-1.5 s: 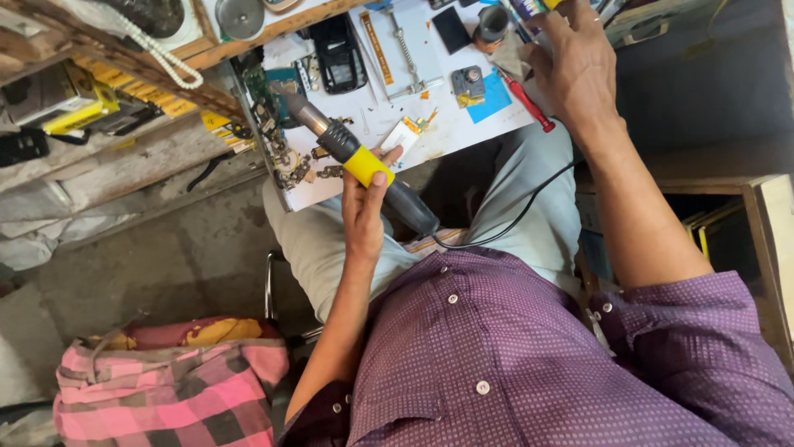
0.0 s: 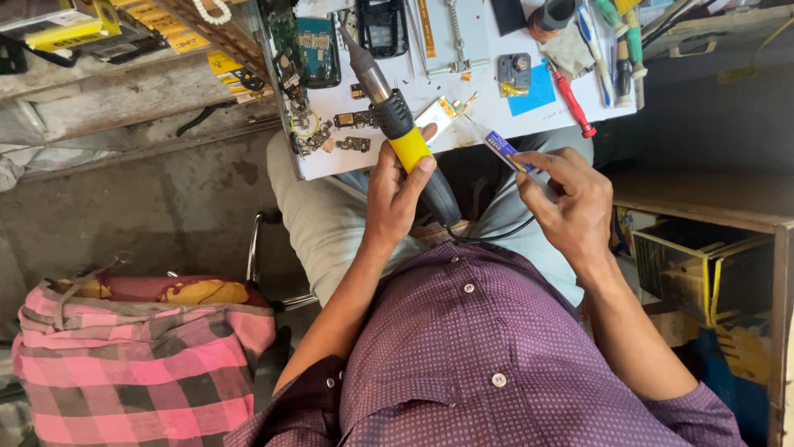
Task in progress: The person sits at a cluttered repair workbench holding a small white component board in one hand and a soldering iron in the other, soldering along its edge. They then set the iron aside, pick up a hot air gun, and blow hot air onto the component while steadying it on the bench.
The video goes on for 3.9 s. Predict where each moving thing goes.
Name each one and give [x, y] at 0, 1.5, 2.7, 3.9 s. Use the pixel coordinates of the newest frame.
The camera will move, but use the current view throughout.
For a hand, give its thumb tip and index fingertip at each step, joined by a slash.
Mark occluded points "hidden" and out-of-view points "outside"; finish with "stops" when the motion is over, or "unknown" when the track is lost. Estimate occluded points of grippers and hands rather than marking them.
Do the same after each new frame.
blue-labelled flux syringe: [504, 149] [498, 145] [501, 139] [537, 134]
right hand: [520, 178]/[518, 155] [516, 171]/[513, 147] [519, 166]/[517, 143] [553, 168]/[557, 147]

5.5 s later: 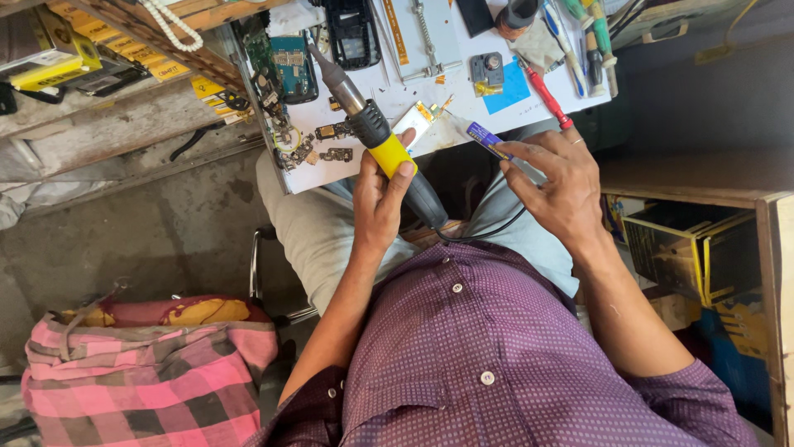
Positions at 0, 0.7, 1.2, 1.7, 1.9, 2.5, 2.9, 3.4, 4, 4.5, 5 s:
black and yellow hot air gun: [391, 156] [390, 155] [391, 156] [389, 156] [390, 156] [390, 156] [389, 155] [389, 156] [394, 162] [488, 136] [612, 130]
blue-labelled flux syringe: [488, 139] [482, 131] [487, 136] [483, 138] [482, 138] [467, 139] [467, 141] [546, 100] [563, 6] hidden hidden
left hand: [406, 165]/[396, 139] [406, 163]/[396, 136] [405, 165]/[397, 137] [405, 165]/[396, 138] [404, 165]/[395, 138] [405, 165]/[396, 137] [404, 164]/[395, 137] [405, 166]/[394, 136] [410, 172]/[400, 140] [508, 162]/[496, 130] [645, 163]/[621, 133]
right hand: [507, 166]/[502, 144] [501, 160]/[497, 138] [505, 166]/[504, 145] [502, 168]/[500, 145] [500, 170]/[498, 148] [487, 170]/[482, 147] [489, 173]/[484, 150] [548, 137]/[562, 113] [563, 45]/[578, 25] [547, 271]/[530, 260] [580, 207]/[681, 144]

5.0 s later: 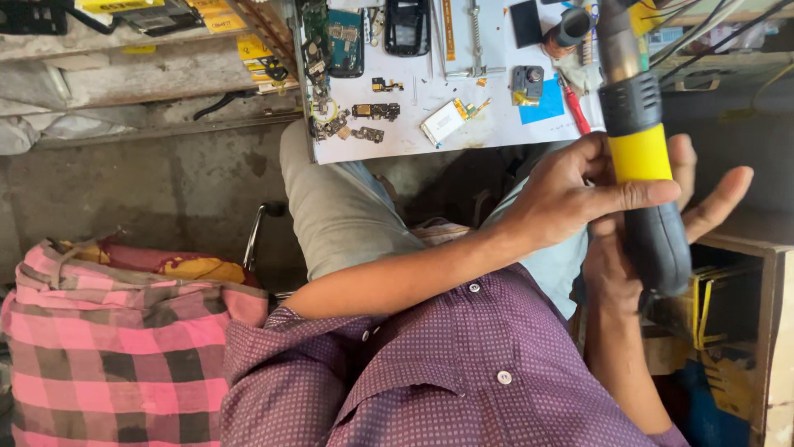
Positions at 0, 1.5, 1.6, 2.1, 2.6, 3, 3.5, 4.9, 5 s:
black and yellow hot air gun: [640, 158] [718, 170] [710, 169] [670, 166] [656, 151] [606, 143] [599, 144] [541, 126] [533, 126]
left hand: [668, 192]/[647, 163] [436, 137]/[432, 99] [436, 135]/[432, 98] [445, 139]/[438, 90] [441, 139]/[438, 98] [443, 137]/[437, 93] [444, 136]/[444, 97] [438, 135]/[436, 97] [438, 134]/[435, 97]
right hand: [594, 227]/[703, 185] [723, 219]/[771, 182] [712, 220]/[764, 184] [662, 206]/[722, 177] [645, 166]/[703, 140] [580, 162]/[654, 132] [574, 164]/[641, 135] [520, 138]/[568, 111] [514, 138]/[560, 110]

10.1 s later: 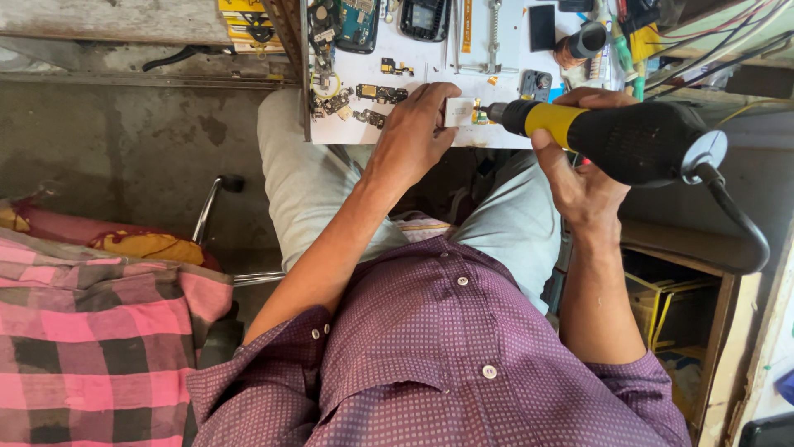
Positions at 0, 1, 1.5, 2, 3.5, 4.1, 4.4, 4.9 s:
black and yellow hot air gun: [555, 125] [557, 125] [558, 125] [560, 125] [629, 173] [576, 224] [578, 224] [576, 216]
small white battery with connector board: [460, 112] [461, 112] [461, 111] [460, 112] [456, 123] [447, 150] [444, 153] [452, 153]
left hand: [452, 132]/[454, 92] [453, 130]/[454, 91] [452, 131]/[454, 93] [451, 134]/[455, 87] [450, 140]/[455, 99] [447, 160]/[452, 121] [445, 163]/[450, 123] [456, 163]/[460, 120]
right hand: [536, 134]/[584, 109] [539, 133]/[584, 108] [541, 134]/[586, 109] [541, 133]/[588, 110] [603, 175]/[657, 163] [551, 225]/[604, 223] [553, 223]/[607, 224] [555, 216]/[603, 218]

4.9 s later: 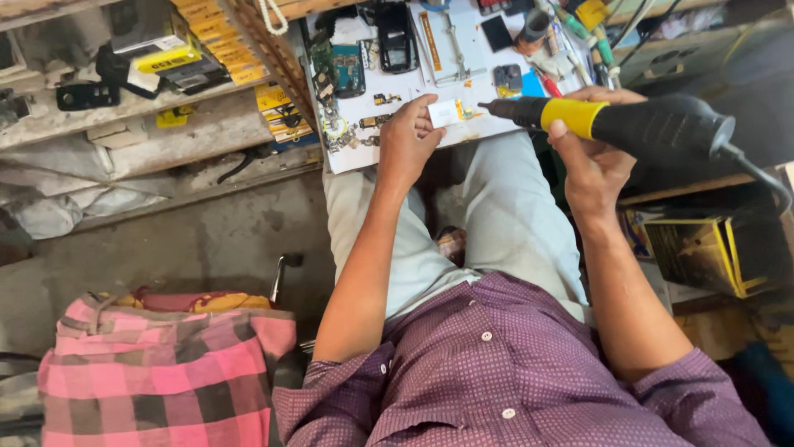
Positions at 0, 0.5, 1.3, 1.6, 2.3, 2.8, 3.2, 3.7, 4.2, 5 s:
black and yellow hot air gun: [572, 117] [559, 112] [531, 74] [549, 65] [546, 49] [532, 54] [529, 56] [526, 57] [519, 58] [510, 62]
small white battery with connector board: [445, 113] [436, 108] [427, 102] [443, 95] [450, 89] [447, 90] [449, 90] [448, 91] [447, 94] [443, 101]
left hand: [452, 122]/[441, 81] [439, 119]/[429, 81] [430, 121]/[418, 81] [443, 115]/[431, 76] [448, 109]/[438, 74] [446, 107]/[435, 74] [447, 107]/[434, 78] [448, 109]/[435, 80] [446, 111]/[435, 82] [442, 119]/[429, 88]
right hand: [553, 126]/[598, 107] [540, 119]/[586, 98] [514, 78]/[556, 57] [530, 72]/[571, 47] [530, 54]/[569, 27] [514, 61]/[547, 41] [513, 62]/[549, 35] [512, 66]/[544, 38] [503, 66]/[532, 41] [495, 71]/[514, 50]

